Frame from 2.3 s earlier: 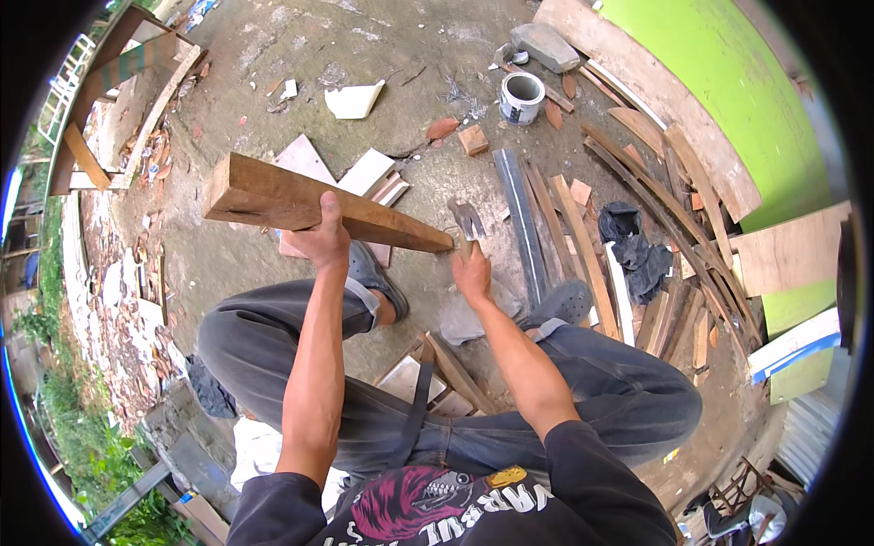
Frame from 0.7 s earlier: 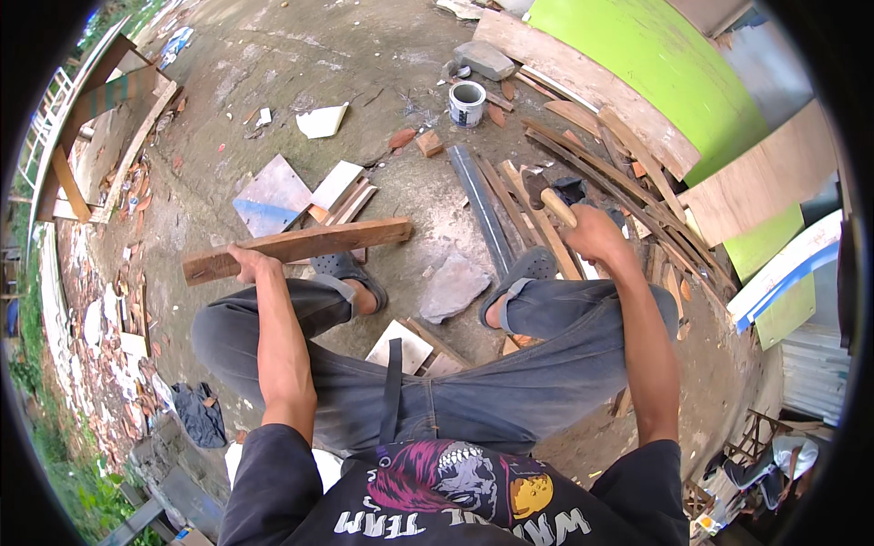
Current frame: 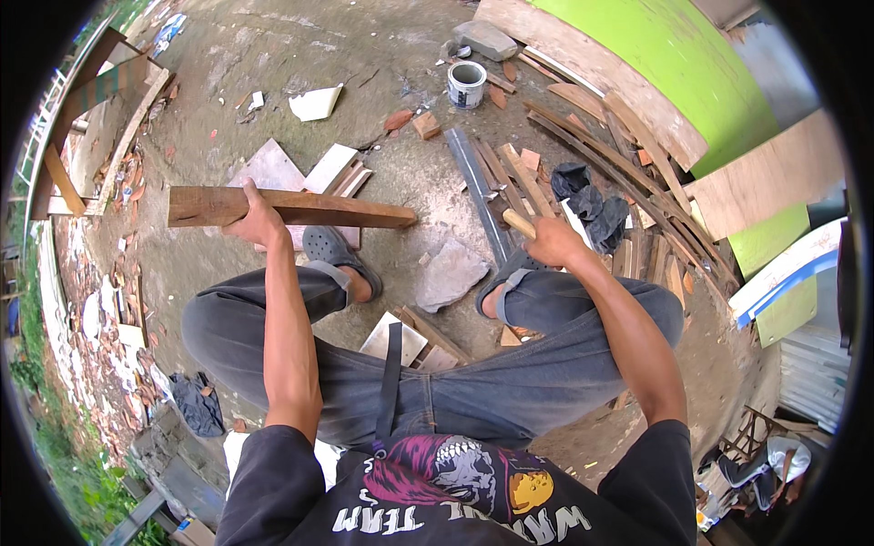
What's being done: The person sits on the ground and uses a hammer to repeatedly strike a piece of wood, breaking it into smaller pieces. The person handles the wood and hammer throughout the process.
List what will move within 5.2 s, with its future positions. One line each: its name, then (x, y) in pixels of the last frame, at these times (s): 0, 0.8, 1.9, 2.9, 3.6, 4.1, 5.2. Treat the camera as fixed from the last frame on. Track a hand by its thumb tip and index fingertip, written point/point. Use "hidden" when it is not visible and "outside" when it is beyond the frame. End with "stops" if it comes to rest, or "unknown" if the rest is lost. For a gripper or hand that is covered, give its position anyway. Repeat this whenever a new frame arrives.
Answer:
long wooden beam: (300, 209) (292, 192) (285, 222) (286, 230) (288, 230) (336, 162) (377, 243)
claw hammer with wooden handle: (516, 221) (429, 203) (434, 195) (422, 217) (448, 199) (509, 151) (413, 234)
left hand: (248, 178)/(226, 213) (249, 169)/(225, 190) (228, 206)/(215, 222) (225, 224)/(214, 231) (219, 213)/(222, 225) (345, 182)/(327, 150) (334, 269)/(334, 233)
right hand: (530, 244)/(539, 238) (425, 220)/(434, 220) (427, 214)/(435, 212) (421, 235)/(424, 236) (448, 218)/(451, 220) (504, 175)/(507, 180) (383, 229)/(382, 233)

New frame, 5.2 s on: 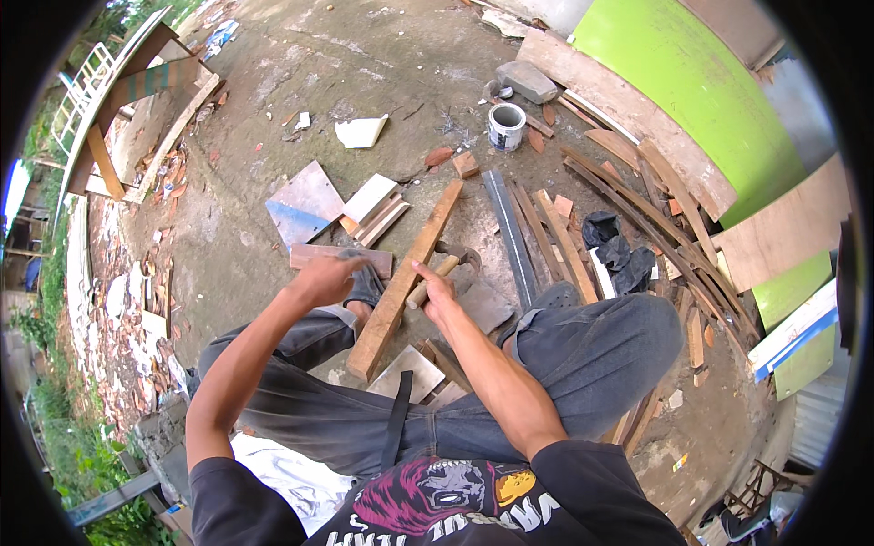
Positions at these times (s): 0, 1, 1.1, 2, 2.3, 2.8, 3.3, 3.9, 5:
long wooden beam: (407, 276) (426, 260) (431, 265) (441, 239) (445, 240) stops
claw hammer with wooden handle: (442, 270) (499, 289) (502, 287) (500, 279) (504, 256) (505, 249) (493, 244) (492, 237) (510, 252)
left hand: (363, 296)/(366, 261) (399, 318)/(396, 296) (402, 325)/(399, 308) (449, 253)/(431, 237) (445, 248)/(432, 237) (446, 249)/(433, 237) (451, 258)/(434, 240) stops
right hand: (414, 263)/(413, 266) (478, 287)/(483, 289) (479, 289)/(485, 291) (486, 291)/(494, 299) (493, 266)/(503, 278) (493, 246)/(501, 254) (486, 251)/(491, 258) (487, 250)/(492, 257) (498, 253)/(503, 260)

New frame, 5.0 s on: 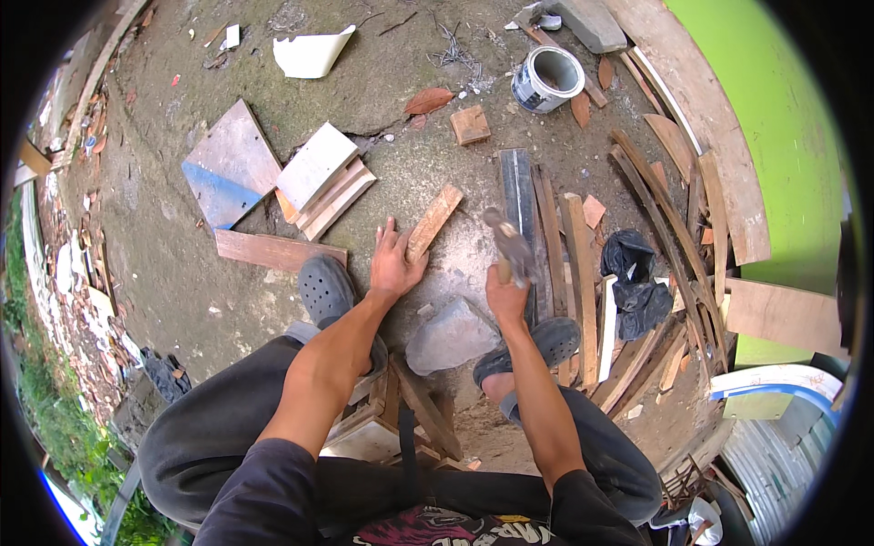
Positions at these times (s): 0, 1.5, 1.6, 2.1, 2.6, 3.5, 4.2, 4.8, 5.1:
long wooden beam: (423, 232) (419, 235) (417, 235) (390, 234) (407, 228) (418, 231) (412, 231) (418, 230) (412, 226)
claw hammer with wooden handle: (508, 262) (499, 241) (481, 244) (513, 260) (497, 265) (494, 268) (486, 266) (470, 269) (484, 267)
left hand: (422, 253)/(411, 226) (422, 251)/(406, 225) (424, 249)/(405, 226) (393, 223)/(380, 199) (401, 258)/(393, 211) (393, 271)/(400, 219) (390, 271)/(398, 220) (395, 271)/(403, 219) (396, 270)/(395, 214)
right hand: (493, 263)/(497, 267) (481, 256)/(484, 260) (479, 261)/(483, 266) (495, 284)/(495, 294) (483, 290)/(485, 298) (465, 260)/(475, 257) (461, 263)/(461, 270) (460, 274)/(464, 274) (468, 278)/(473, 282)

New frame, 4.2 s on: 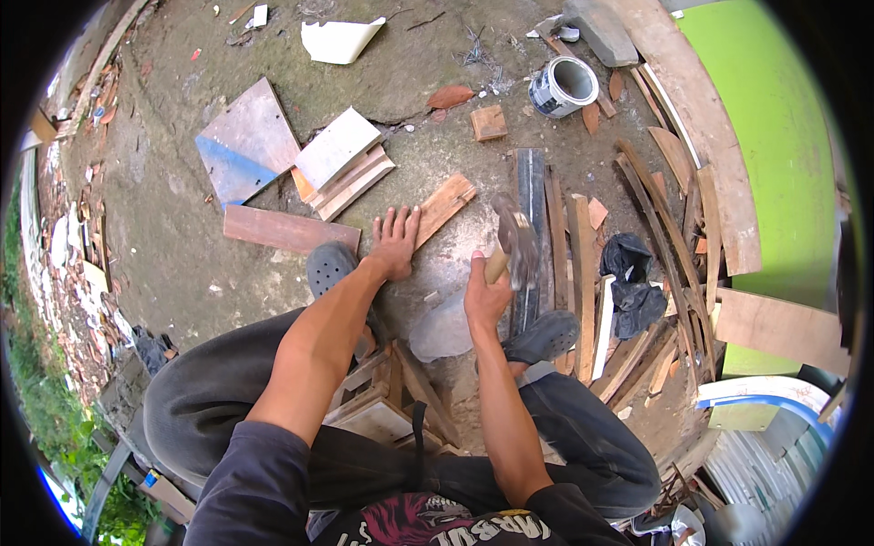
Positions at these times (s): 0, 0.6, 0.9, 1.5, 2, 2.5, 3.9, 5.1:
long wooden beam: (427, 221) (433, 220) (427, 216) (402, 233) (416, 234) (364, 224) (477, 225) (456, 235)
claw hammer with wooden handle: (500, 259) (483, 261) (498, 259) (504, 290) (514, 143) (468, 146) (526, 262) (495, 293)
left hand: (401, 258)/(414, 209) (406, 259)/(419, 208) (407, 258)/(412, 203) (397, 274)/(374, 234) (400, 267)/(392, 230) (361, 261)/(342, 222) (466, 253)/(470, 199) (457, 255)/(442, 215)
right hand: (477, 254)/(475, 261) (474, 265)/(477, 265) (483, 268)/(486, 274) (489, 303)/(498, 306) (494, 163)/(518, 169) (466, 167)/(482, 162) (505, 271)/(506, 278) (481, 293)/(491, 298)

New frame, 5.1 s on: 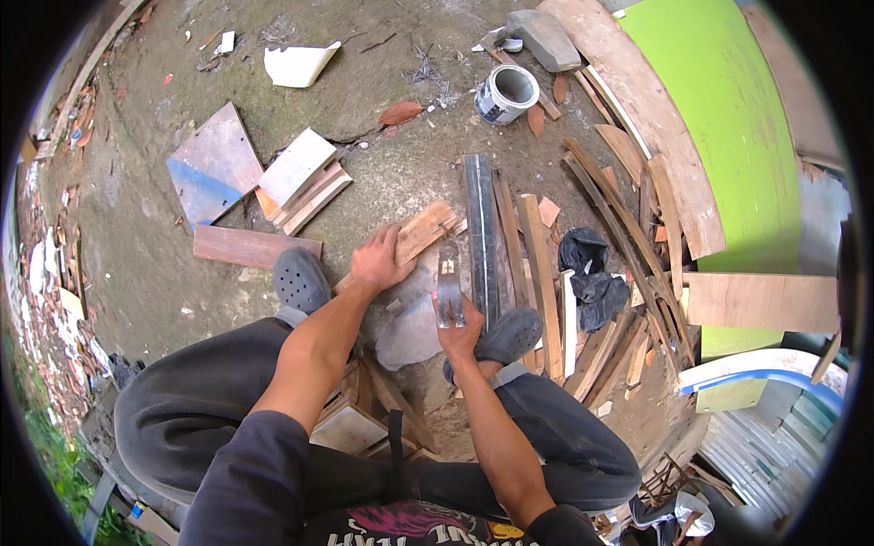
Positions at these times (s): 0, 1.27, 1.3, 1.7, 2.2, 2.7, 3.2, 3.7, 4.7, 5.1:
claw hammer with wooden handle: (451, 293) (443, 286) (438, 296) (441, 293) (439, 271) (444, 276) (426, 305) (443, 263) (444, 305) (457, 299)
right hand: (437, 294)/(448, 299) (433, 297)/(436, 301) (433, 300)/(436, 303) (438, 291)/(444, 296) (440, 292)/(446, 293) (445, 284)/(454, 290) (432, 292)/(443, 294) (440, 289)/(447, 287) (457, 300)/(462, 292) (468, 294)/(475, 289)

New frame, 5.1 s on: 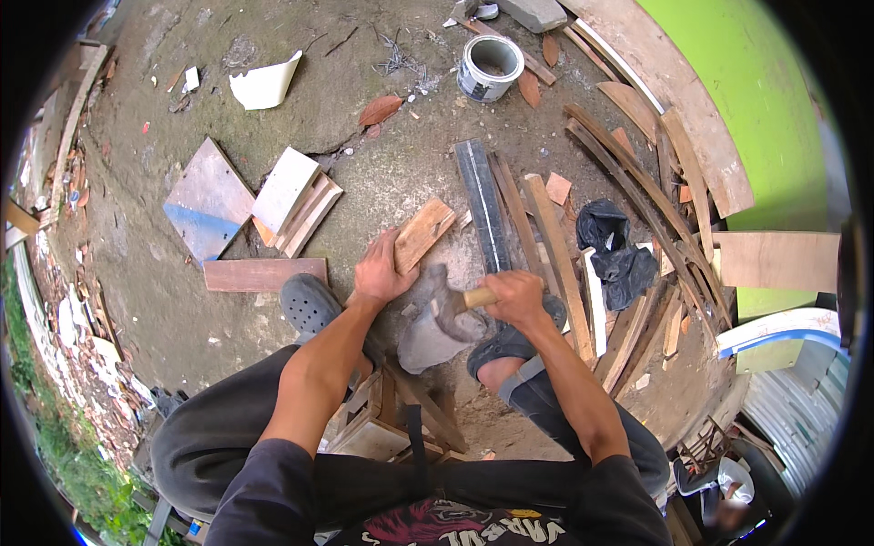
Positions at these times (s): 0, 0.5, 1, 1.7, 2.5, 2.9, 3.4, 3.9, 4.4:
long wooden beam: (412, 246) (415, 246) (412, 246) (414, 240) (411, 247) (403, 245) (401, 254) (375, 256) (375, 245)
claw hammer with wooden handle: (471, 299) (466, 272) (485, 256) (444, 289) (460, 298) (551, 359) (617, 379) (615, 380) (610, 375)
left hand: (415, 266)/(396, 229) (416, 266)/(396, 230) (415, 268)/(396, 232) (414, 266)/(393, 228) (419, 268)/(395, 228) (406, 270)/(377, 238) (392, 280)/(381, 246) (370, 269)/(370, 241) (380, 283)/(356, 247)
right hand: (482, 292)/(489, 286) (474, 288)/(477, 281) (491, 261)/(493, 254) (456, 296)/(462, 291) (465, 314)/(484, 307) (554, 381)/(579, 372) (607, 403)/(625, 398) (608, 403)/(621, 394) (605, 398)/(618, 389)

